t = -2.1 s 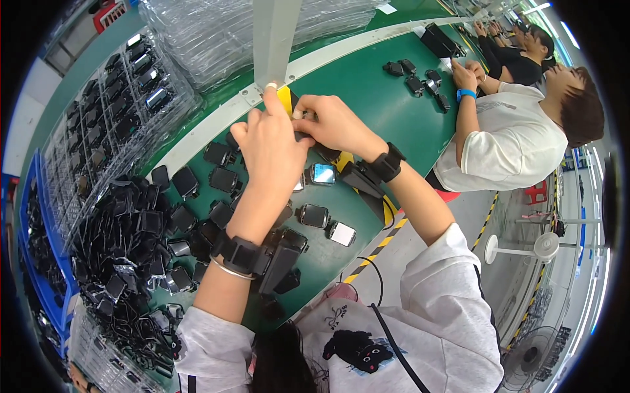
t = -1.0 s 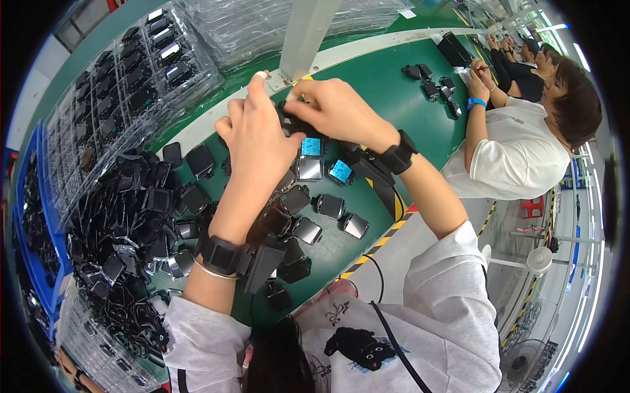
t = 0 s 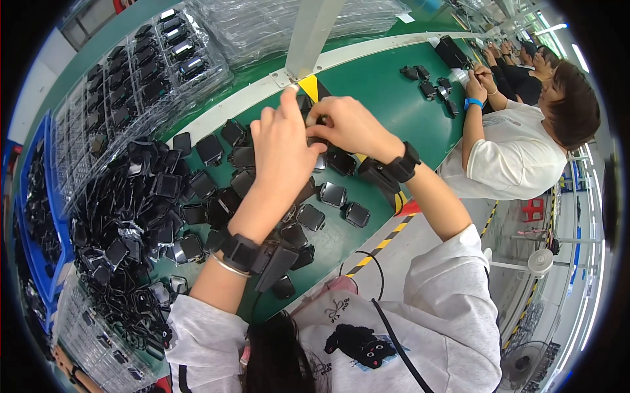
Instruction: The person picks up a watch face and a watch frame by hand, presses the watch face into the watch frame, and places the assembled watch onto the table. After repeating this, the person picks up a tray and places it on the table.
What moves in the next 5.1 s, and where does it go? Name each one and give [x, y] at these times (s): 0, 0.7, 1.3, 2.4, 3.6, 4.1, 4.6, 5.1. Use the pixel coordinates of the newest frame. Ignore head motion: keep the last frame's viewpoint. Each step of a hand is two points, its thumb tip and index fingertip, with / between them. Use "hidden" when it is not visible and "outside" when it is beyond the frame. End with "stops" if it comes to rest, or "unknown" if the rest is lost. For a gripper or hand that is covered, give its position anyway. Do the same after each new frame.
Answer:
left hand: [314, 146]/[292, 93] [317, 169]/[298, 111] [298, 161]/[269, 108] [264, 137]/[238, 93] [253, 159]/[213, 107] [245, 174]/[223, 126] [284, 175]/[259, 126] [288, 178]/[272, 130]
right hand: [314, 125]/[318, 118] [313, 150]/[317, 145] [290, 139]/[295, 137] [271, 115]/[273, 111] [245, 140]/[243, 131] [275, 163]/[275, 149] [296, 149]/[297, 139] [299, 160]/[303, 151]

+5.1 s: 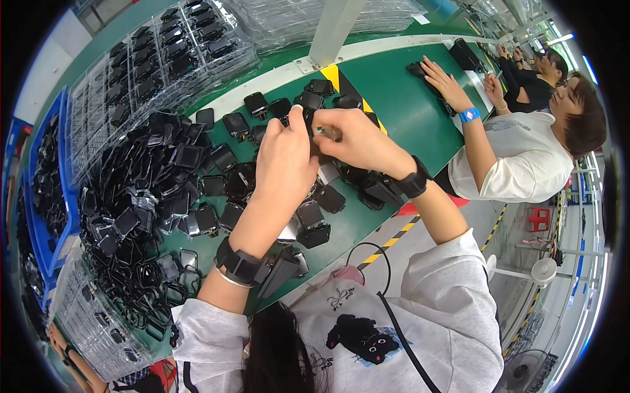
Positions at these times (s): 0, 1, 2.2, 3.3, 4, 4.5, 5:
black smartwatch body: [298, 263] [298, 263] [298, 263] [295, 264] [144, 311] [160, 291] [172, 290]
black watch frame: hidden hidden hidden [256, 254] [219, 286] [220, 282] [188, 281]
left hand: [308, 160]/[297, 111] [320, 176]/[304, 127] [196, 255]/[183, 234] [259, 257]/[244, 220] [168, 310]/[129, 286] [179, 295]/[158, 267] [192, 298]/[176, 275]
right hand: [321, 141]/[325, 133] [324, 162]/[323, 153] [415, 199]/[403, 198] [319, 283]/[307, 254] [233, 290]/[216, 283] [230, 284]/[218, 275] [201, 278]/[186, 257]

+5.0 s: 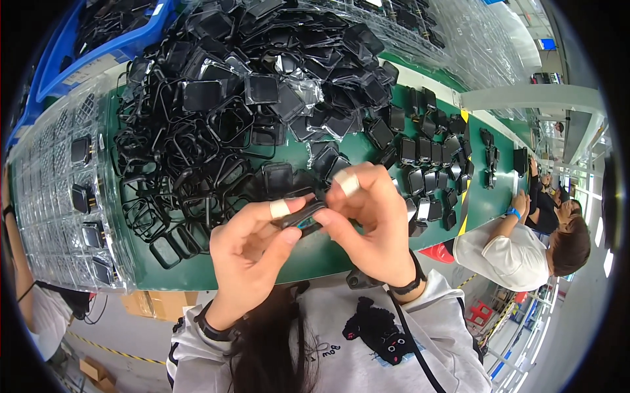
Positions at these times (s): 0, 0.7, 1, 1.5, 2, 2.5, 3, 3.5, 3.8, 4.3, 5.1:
black smartwatch body: [303, 218] [287, 209] [237, 198] [244, 195] [294, 205] [327, 210] [321, 213] [326, 231] [334, 254] [315, 229] [309, 232]
black smartwatch body: hidden hidden hidden hidden hidden hidden hidden hidden [399, 198] [369, 209] [243, 199]
black watch frame: [303, 212] [286, 205] [237, 198] [244, 195] [293, 204] [326, 209] [320, 213] [325, 231] [333, 254] [315, 229] [309, 232]
black watch frame: hidden hidden hidden hidden hidden hidden hidden hidden [310, 207] [310, 207] [296, 199]
tinted glass watch face: [262, 88] [262, 88] [260, 91] [319, 231] [352, 245] [326, 212] [320, 214] [324, 232] [332, 255] [315, 229] [309, 232]
left hand: [296, 236]/[291, 197] [286, 231]/[275, 184] [236, 219]/[211, 170] [237, 218]/[210, 164] [289, 230]/[265, 174] [316, 237]/[310, 180] [324, 231]/[308, 180] [324, 239]/[309, 213] [330, 256]/[314, 241] [306, 234]/[308, 208] [237, 207]/[224, 171]
right hand: [321, 216]/[331, 185] [309, 197]/[306, 179] [275, 104]/[269, 67] [340, 242]/[347, 259] [367, 257]/[377, 263] [347, 211]/[352, 190] [340, 209]/[344, 191] [329, 241]/[339, 219] [324, 268]/[338, 236] [361, 225]/[364, 188] [313, 192]/[310, 181]

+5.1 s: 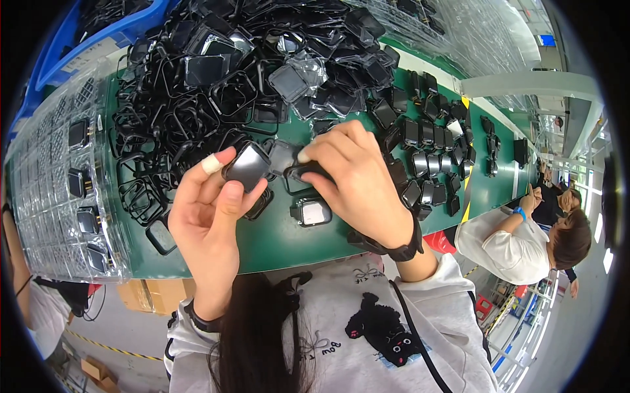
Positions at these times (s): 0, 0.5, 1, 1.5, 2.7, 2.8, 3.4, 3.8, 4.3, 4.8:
black smartwatch body: [247, 167] [282, 194] [208, 172] [314, 173] [347, 183] [347, 184] [351, 204] [366, 209] [361, 216] [356, 206]
black watch frame: [299, 178] [277, 191] [209, 173] [303, 176] [354, 179] [353, 179] [338, 207] [343, 210] [336, 216] [336, 206]
tinted glass watch face: hidden hidden [289, 172] [325, 227] [356, 178] [355, 178] [336, 209] [338, 212] [332, 218] [334, 209]
left hand: [238, 183]/[225, 148] [282, 220]/[266, 166] [186, 186]/[178, 146] [298, 214]/[274, 146] [348, 207]/[359, 163] [351, 207]/[360, 162] [320, 213]/[321, 193] [340, 223]/[331, 193] [304, 217]/[309, 199] [327, 220]/[267, 188]
right hand: [316, 172]/[314, 160] [295, 184]/[291, 162] [312, 176]/[291, 161] [333, 230]/[336, 219] [375, 178]/[378, 156] [373, 179]/[376, 157] [333, 226]/[345, 198] [346, 225]/[350, 185] [335, 209]/[338, 195] [340, 228]/[343, 191]

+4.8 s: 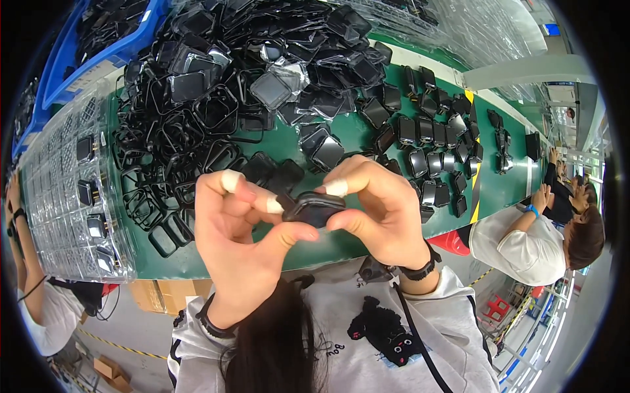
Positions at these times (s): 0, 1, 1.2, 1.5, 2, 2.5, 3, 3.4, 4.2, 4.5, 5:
black smartwatch body: [315, 208] hidden hidden hidden hidden hidden hidden hidden [328, 186] stops
black smartwatch body: hidden [326, 175] [241, 183] [201, 178] [296, 203] [229, 179] [214, 169] [220, 169] [277, 185] [279, 175] [313, 198]
tinted glass watch face: hidden hidden hidden hidden hidden hidden hidden hidden [326, 232] [326, 237] [313, 202]
left hand: [311, 222]/[249, 191] [313, 211]/[304, 164] [223, 198]/[211, 157] [176, 194]/[176, 159] [289, 227]/[281, 180] [197, 185]/[199, 150] [185, 178]/[185, 146] [197, 178]/[194, 146] [285, 217]/[245, 136] [285, 205]/[259, 140] [317, 221]/[308, 168]
right hand: [325, 230]/[327, 192] [328, 189]/[341, 163] [298, 175]/[296, 166] [284, 184]/[276, 176] [307, 192]/[306, 171] [293, 173]/[283, 152] [300, 197]/[275, 167] [317, 179]/[290, 152] [337, 245]/[346, 242] [345, 240]/[351, 236] [334, 200]/[333, 173]

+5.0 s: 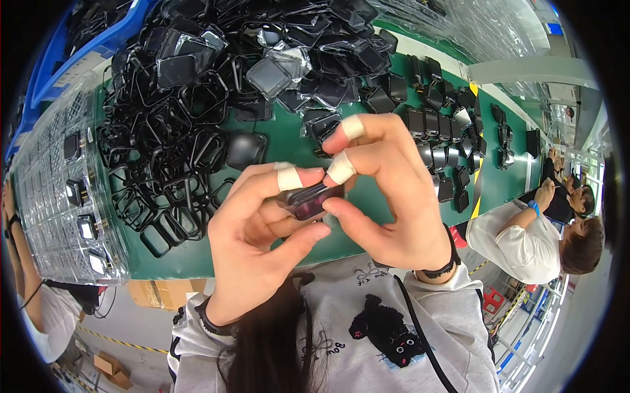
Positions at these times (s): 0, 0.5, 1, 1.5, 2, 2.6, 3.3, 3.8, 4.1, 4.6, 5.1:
black smartwatch body: [311, 197] [318, 225] [328, 217] [312, 196] [290, 155] [284, 152] stops
black smartwatch body: [334, 137] [334, 137] [334, 137] [334, 137] [335, 133] [184, 186] [253, 181] [262, 174] [259, 174] [293, 191] [313, 200]
tinted glass watch face: [311, 201] [318, 227] [328, 219] [312, 196] [290, 155] [284, 152] stops
tinted glass watch face: hidden hidden hidden hidden hidden hidden [324, 132] [341, 128] [336, 153] [338, 244] [329, 231]
left hand: [316, 223]/[306, 166] [316, 225]/[309, 203] [328, 235]/[316, 196] [289, 198]/[297, 171] [303, 181]/[294, 135] [188, 207]/[178, 155] [252, 195]/[238, 142] [251, 184]/[249, 146] [247, 183]/[243, 146] [279, 211]/[266, 157] [305, 229]/[291, 165]
right hand: [334, 200]/[334, 174] [319, 238]/[330, 206] [320, 245]/[335, 205] [321, 212]/[326, 172] [325, 166]/[346, 111] [283, 224]/[269, 215] [334, 152]/[327, 123] [338, 144]/[332, 111] [346, 160]/[348, 139] [351, 249]/[369, 261] [352, 238]/[360, 247]

